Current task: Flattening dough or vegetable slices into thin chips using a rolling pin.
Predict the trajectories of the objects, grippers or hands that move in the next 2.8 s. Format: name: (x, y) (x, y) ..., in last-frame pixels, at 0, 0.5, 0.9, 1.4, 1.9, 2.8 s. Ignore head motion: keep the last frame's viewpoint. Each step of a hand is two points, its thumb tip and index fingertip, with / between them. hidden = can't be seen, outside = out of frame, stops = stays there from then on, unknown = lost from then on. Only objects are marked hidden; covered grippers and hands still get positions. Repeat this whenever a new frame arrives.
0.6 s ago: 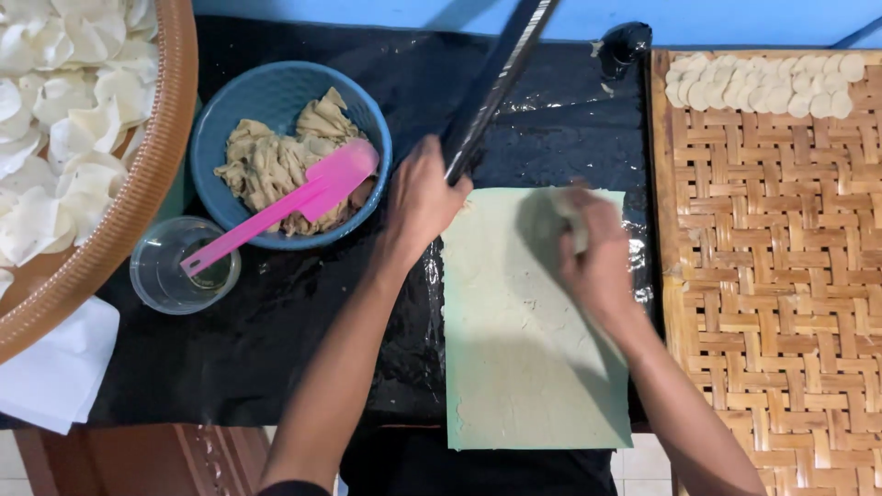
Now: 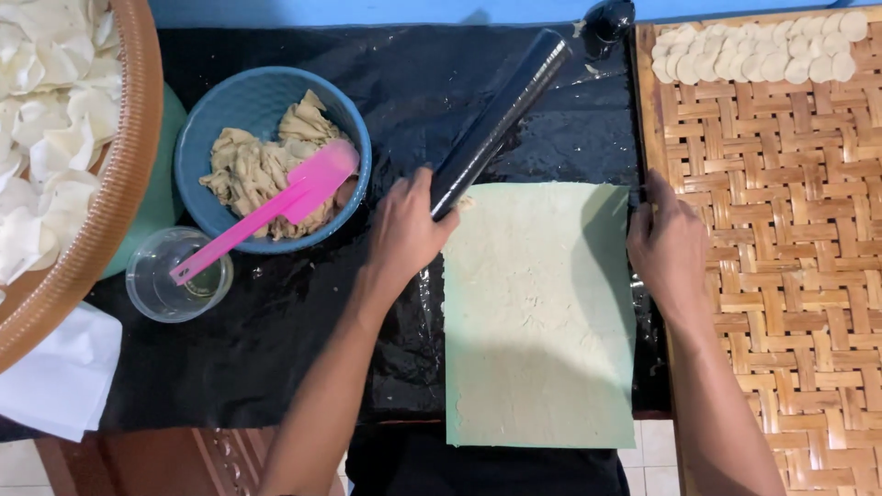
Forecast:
black rolling pin: (493, 127) (492, 200) (489, 218) (491, 203) (487, 210) (493, 176)
left hand: (457, 209)/(429, 189) (464, 226)/(455, 184) (462, 246)/(458, 202) (480, 210)/(451, 161) (480, 236)/(450, 182) (485, 149)/(447, 109)
right hand: (648, 207)/(655, 172) (507, 187)/(512, 149) (514, 238)/(528, 187) (507, 196)/(523, 150) (506, 212)/(523, 163) (509, 138)/(513, 105)

